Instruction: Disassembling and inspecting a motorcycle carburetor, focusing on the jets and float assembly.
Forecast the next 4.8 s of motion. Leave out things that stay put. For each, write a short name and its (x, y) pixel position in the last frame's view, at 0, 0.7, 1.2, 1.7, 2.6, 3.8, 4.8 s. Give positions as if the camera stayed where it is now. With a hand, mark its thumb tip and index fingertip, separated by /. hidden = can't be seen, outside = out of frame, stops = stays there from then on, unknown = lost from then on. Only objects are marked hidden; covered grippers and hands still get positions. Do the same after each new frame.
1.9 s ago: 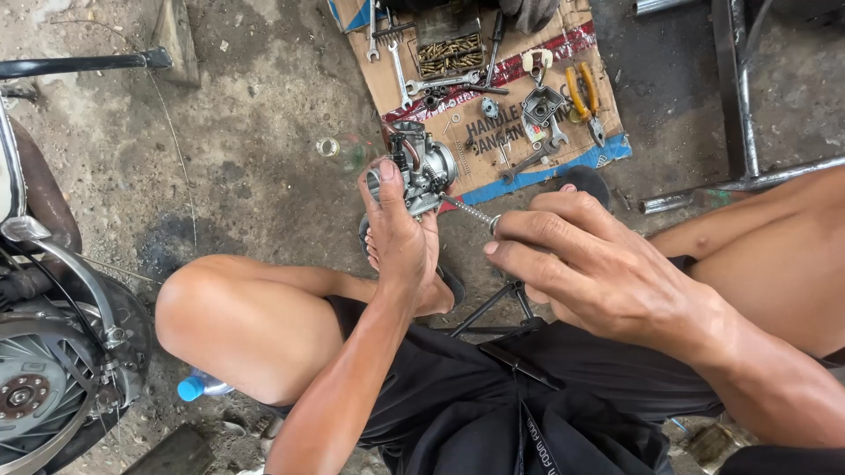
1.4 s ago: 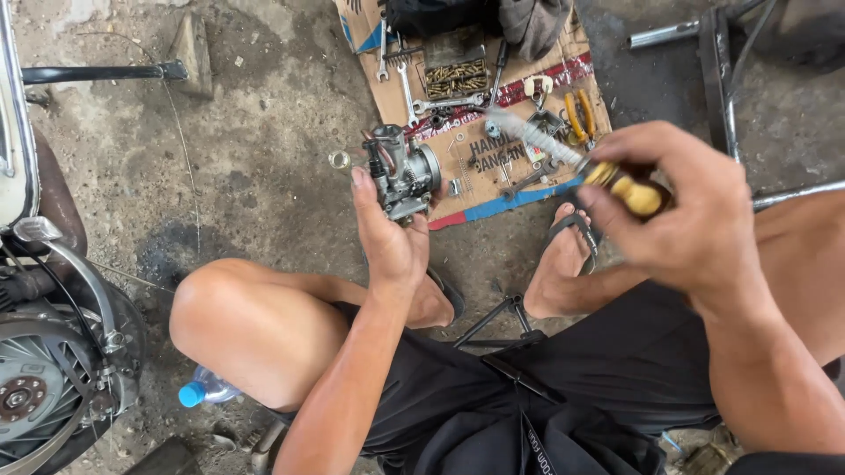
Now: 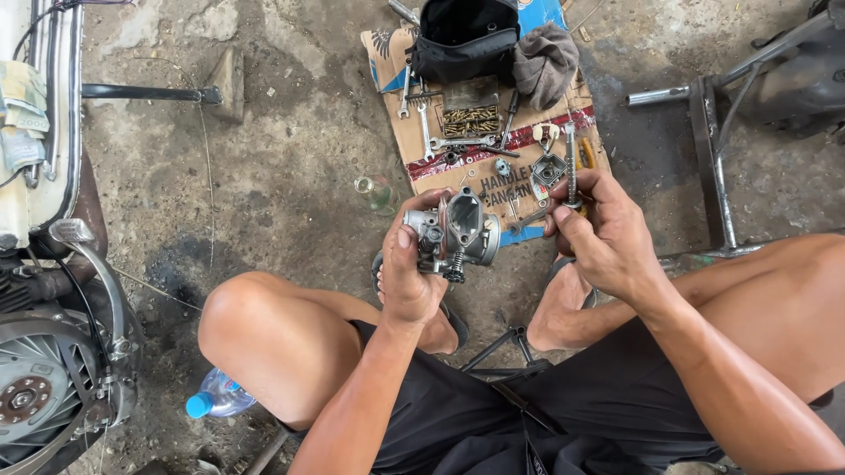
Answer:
silver carburetor body: (453, 234) (378, 194) (353, 186) (386, 183) (401, 185) (412, 187) (411, 188)
screwdriver with yellow and maroon handle: (572, 198) (522, 143) (484, 200) (480, 205) (490, 209) stops
left hand: (402, 231)/(438, 194) (326, 190)/(369, 178) (304, 179)/(352, 172) (343, 185)/(364, 161) (357, 175)/(389, 164) (365, 166)/(404, 175) (361, 168)/(411, 177)
right hand: (562, 208)/(554, 192) (515, 160)/(520, 147) (487, 209)/(487, 192) (484, 210)/(486, 205) (512, 210)/(510, 221) (506, 229)/(519, 216) (507, 225)/(516, 217)

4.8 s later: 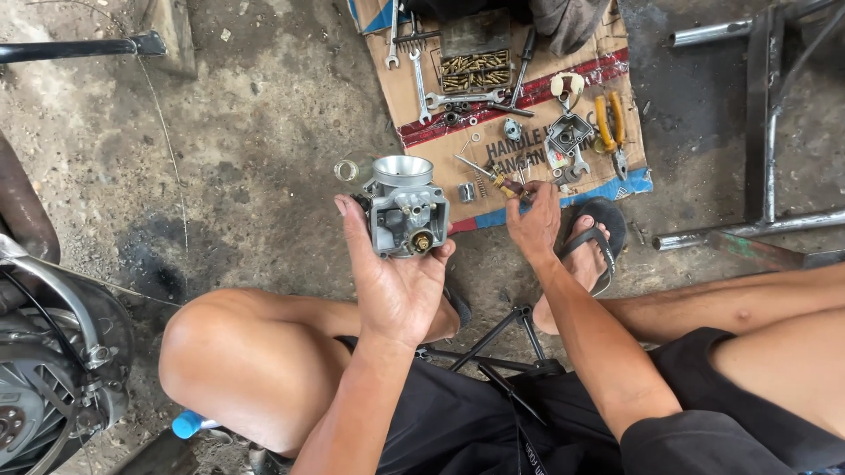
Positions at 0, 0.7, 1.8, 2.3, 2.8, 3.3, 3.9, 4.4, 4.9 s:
silver carburetor body: (404, 211) (402, 209) (342, 206) (368, 206) (376, 214) (373, 224) (364, 228) (322, 230) (329, 231)
left hand: (335, 192)/(403, 193) (334, 194)/(400, 193) (275, 212)/(346, 184) (302, 214)/(373, 181) (309, 225)/(369, 185) (296, 240)/(369, 189) (285, 252)/(364, 191) (242, 257)/(314, 199) (249, 255)/(328, 199)
right hand: (517, 200)/(528, 191) (566, 159)/(602, 147) (525, 156)/(527, 144) (524, 117)/(522, 114) (444, 217)/(433, 142) (400, 260)/(390, 192) (431, 248)/(423, 184) (537, 132)/(532, 120) (517, 168)/(527, 170)

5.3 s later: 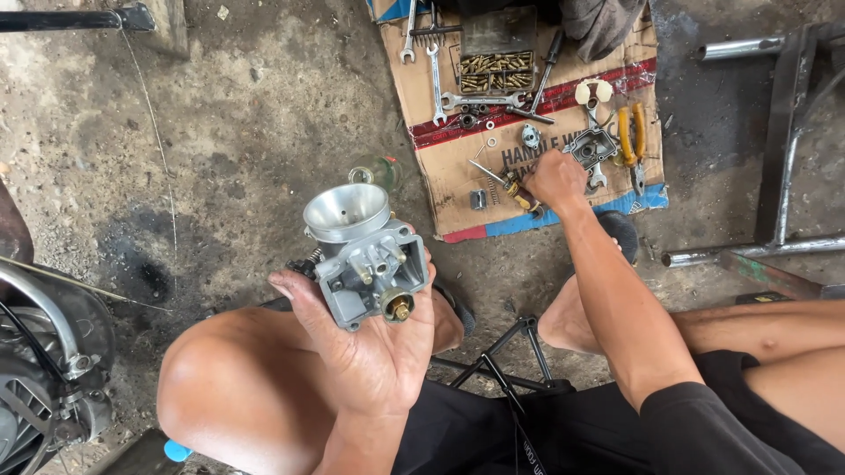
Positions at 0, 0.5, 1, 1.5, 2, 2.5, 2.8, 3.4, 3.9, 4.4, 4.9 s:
silver carburetor body: (364, 259) (366, 253) (418, 243) (464, 332) (429, 349) (403, 329) (400, 354) (342, 355) (421, 329) (431, 329) (437, 355)
thin metal jet needle: hidden hidden (565, 97) (506, 358) (490, 369) (482, 365) (493, 391) (479, 399) (505, 367) outside outside
left hand: (278, 284)/(362, 218) (284, 282)/(358, 216) (341, 260)/(412, 199) (371, 367)/(482, 266) (309, 381)/(504, 317) (316, 349)/(444, 313) (291, 369)/(456, 335) (252, 378)/(388, 341) (331, 373)/(399, 272) (358, 383)/(341, 317) (355, 406)/(398, 313)
right hand: (530, 177)/(541, 189) (525, 182)/(547, 190) (571, 90)/(575, 83) (517, 370)/(515, 365) (497, 366)/(505, 360) (494, 365)/(497, 362) (500, 363)/(507, 366) (557, 344)/(559, 355) (543, 374)/(514, 369) outside outside

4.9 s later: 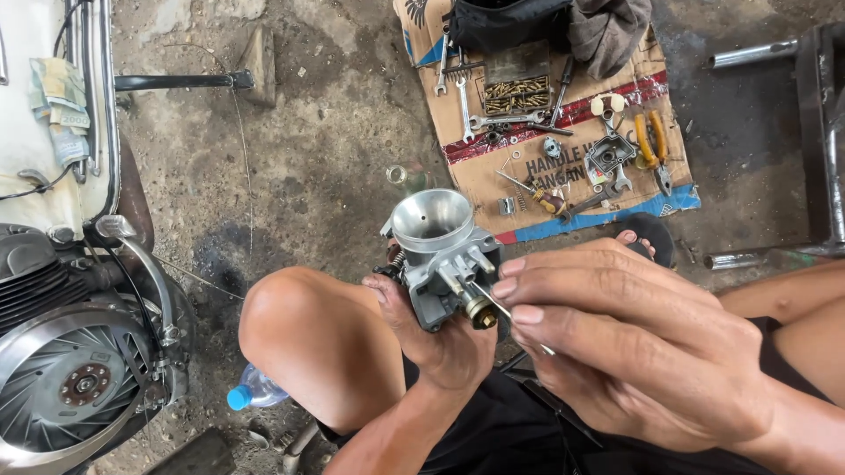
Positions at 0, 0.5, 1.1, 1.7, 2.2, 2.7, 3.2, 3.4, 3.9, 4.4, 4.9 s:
silver carburetor body: (441, 259) (443, 260) (442, 258) (442, 260) (447, 254) (450, 255) (450, 255) (448, 254) (465, 268) (483, 264) (480, 244)
thin metal jet needle: (512, 318) (499, 292) (594, 278) (508, 293) (514, 277) (522, 276) (529, 272) (536, 272) (614, 261) (591, 241) (577, 233)
left hand: (374, 290)/(411, 227) (376, 292)/(398, 235) (377, 294)/(367, 253) (380, 291)/(415, 221) (387, 280)/(406, 232) (387, 279)/(415, 214) (391, 278)/(444, 208) (395, 281)/(401, 224) (396, 276)/(459, 237) (420, 269)/(458, 226) (437, 239)/(484, 192)
right hand: (525, 339)/(519, 315) (523, 332)/(519, 301) (623, 286)/(621, 269) (533, 332)/(526, 295) (543, 311)/(541, 289) (549, 311)/(545, 283) (561, 315)/(554, 279) (585, 326)/(563, 298) (628, 275)/(656, 267) (613, 251)/(623, 251) (597, 238)/(607, 250)

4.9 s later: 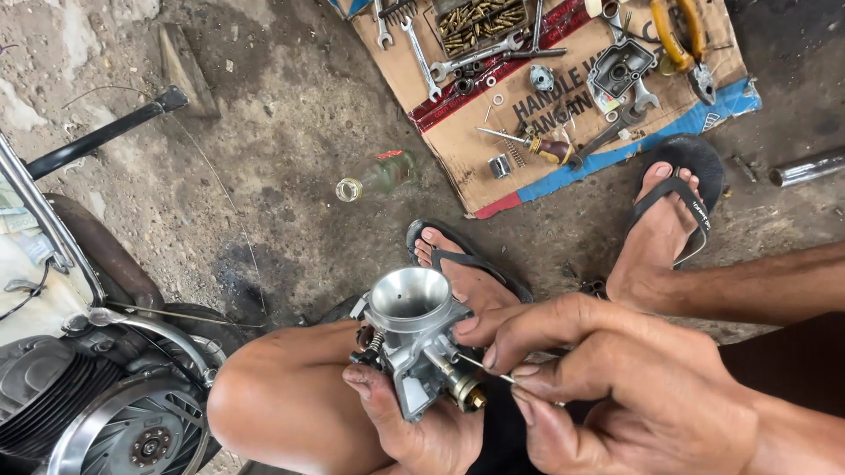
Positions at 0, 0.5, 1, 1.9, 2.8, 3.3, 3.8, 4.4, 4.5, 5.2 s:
silver carburetor body: (416, 340) (418, 334) (421, 336) (414, 344) hidden hidden (384, 357) (398, 352) stops
thin metal jet needle: (507, 379) (496, 360) (500, 363) (533, 325) (530, 353) (492, 365) (497, 360) (526, 319) stops
left hand: (352, 365)/(418, 250) (355, 372)/(417, 263) (353, 366)/(444, 263) (342, 371)/(411, 285) unknown
right hand: (531, 398)/(554, 397) (513, 401)/(534, 389) (517, 389)/(527, 379) (544, 323)/(561, 325) (550, 357)/(564, 356) (522, 403)/(523, 380) (536, 367)/(532, 354) (552, 317)/(554, 311) (551, 312)/(557, 311) (545, 315)/(553, 311)

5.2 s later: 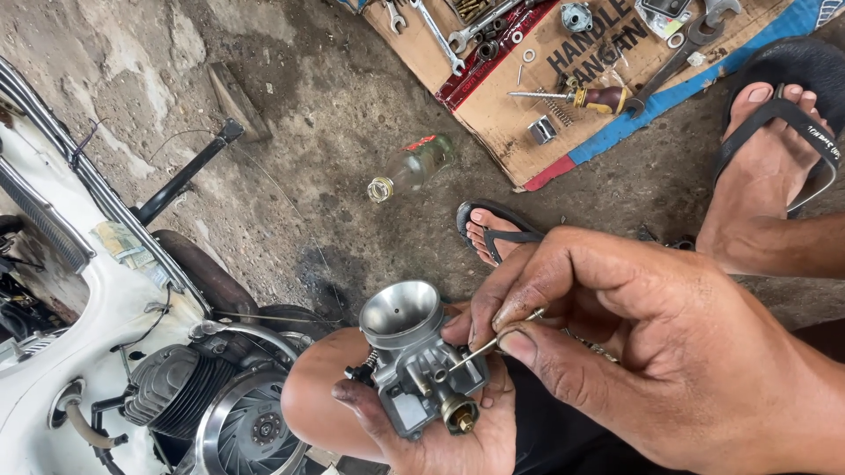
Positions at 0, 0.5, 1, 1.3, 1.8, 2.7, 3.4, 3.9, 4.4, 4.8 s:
silver carburetor body: (416, 359) (424, 349) (432, 340) (433, 336) (431, 332) (356, 323) (366, 311) (355, 312) (333, 329) (315, 341)
thin metal jet needle: (495, 343) (491, 326) (489, 307) (489, 300) (489, 292) (564, 41) (557, 46) stops
left hand: (340, 398)/(412, 314) (352, 387)/(430, 325) (364, 372)/(449, 303) (368, 367)/(441, 309) (382, 376)/(434, 305) (300, 362)/(346, 302) (316, 350)/(352, 312) (299, 348)/(355, 281) (287, 363)/(344, 297) (277, 377)/(327, 310)
right hand: (517, 339)/(524, 335) (517, 326)/(523, 322) (511, 307)/(517, 302) (510, 302)/(521, 299) (511, 299)/(519, 291) (576, 58)/(570, 57) (572, 33)/(586, 57) outside outside outside

